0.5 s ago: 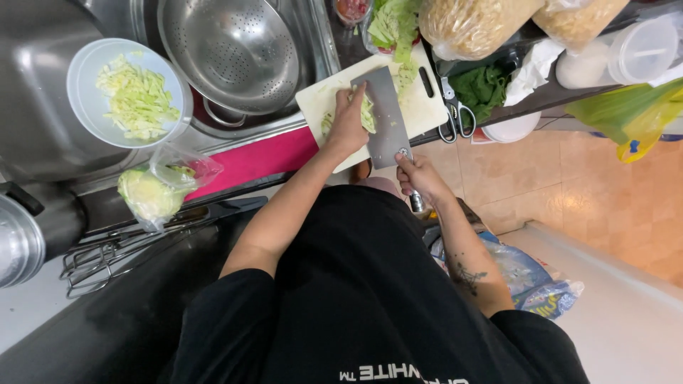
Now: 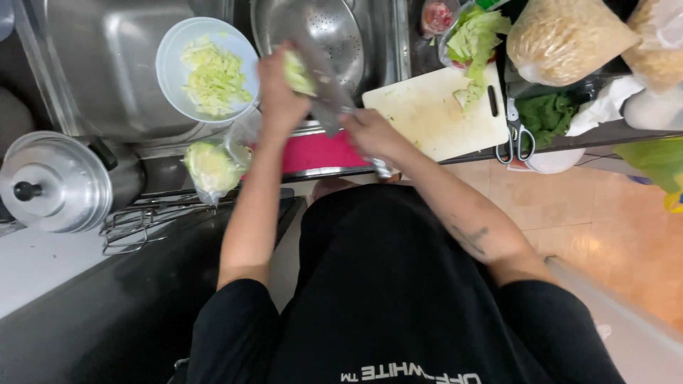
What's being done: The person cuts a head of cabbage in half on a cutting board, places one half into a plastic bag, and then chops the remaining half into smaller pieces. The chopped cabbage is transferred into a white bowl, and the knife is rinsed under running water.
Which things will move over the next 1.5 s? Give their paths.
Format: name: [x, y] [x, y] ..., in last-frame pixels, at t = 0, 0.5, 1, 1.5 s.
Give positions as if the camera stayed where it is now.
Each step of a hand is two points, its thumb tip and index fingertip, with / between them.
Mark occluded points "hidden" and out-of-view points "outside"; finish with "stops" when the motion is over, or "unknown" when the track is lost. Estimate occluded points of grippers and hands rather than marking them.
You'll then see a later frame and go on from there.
steel cleaver: [331, 98] [327, 97] [476, 144] [525, 172]
handful of chopped cabbage: [298, 74] [222, 76] stops
small cabbage scraps: hidden [396, 136] [411, 151] [496, 104]
left hand: [315, 86]/[296, 45] [219, 89]/[208, 57] [396, 160]/[415, 140] [475, 115]/[489, 96]
right hand: [340, 115]/[340, 132] [350, 132]/[349, 148] [482, 190]/[477, 206] [525, 212]/[516, 229]

